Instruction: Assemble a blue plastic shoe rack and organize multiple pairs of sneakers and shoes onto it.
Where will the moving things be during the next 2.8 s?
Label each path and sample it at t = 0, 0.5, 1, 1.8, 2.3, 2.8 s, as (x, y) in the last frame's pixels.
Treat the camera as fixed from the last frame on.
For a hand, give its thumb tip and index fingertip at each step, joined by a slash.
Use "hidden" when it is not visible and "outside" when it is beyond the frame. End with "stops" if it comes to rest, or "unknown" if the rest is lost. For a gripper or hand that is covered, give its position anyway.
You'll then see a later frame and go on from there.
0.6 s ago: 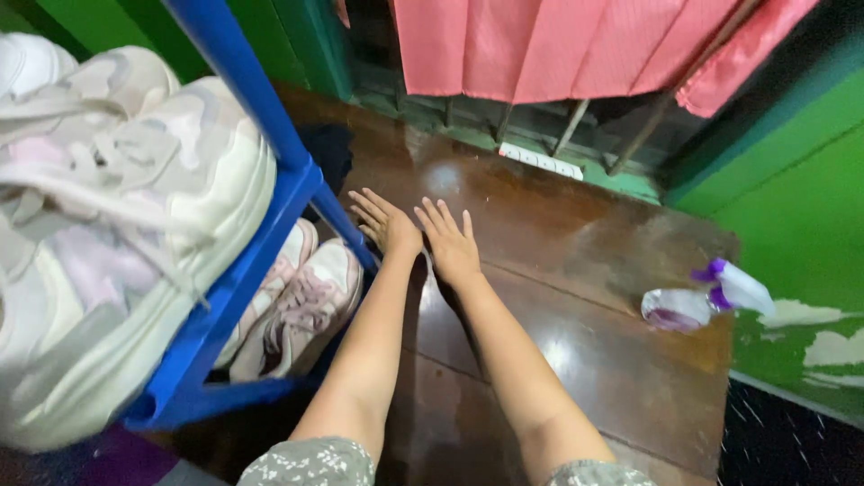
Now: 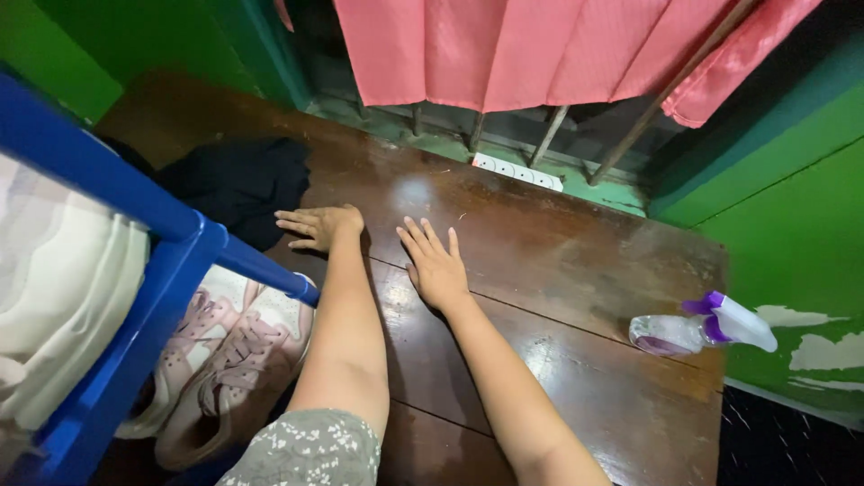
black cloth: (240, 185) (293, 185) (325, 199) stops
clear spray bottle with purple and white trigger: (694, 329) (694, 329) (694, 329) (694, 329) (643, 350) (417, 379)
left hand: (346, 206)/(291, 212) (428, 219)/(393, 216) (437, 259)/(409, 246) (568, 367)/(551, 318) (607, 411)/(596, 348) (438, 411)/(399, 387)
right hand: (411, 268)/(401, 228) (441, 273)/(464, 229) (439, 277)/(446, 242) (692, 367)/(779, 385) (627, 387)/(661, 353) (438, 412)/(434, 376)

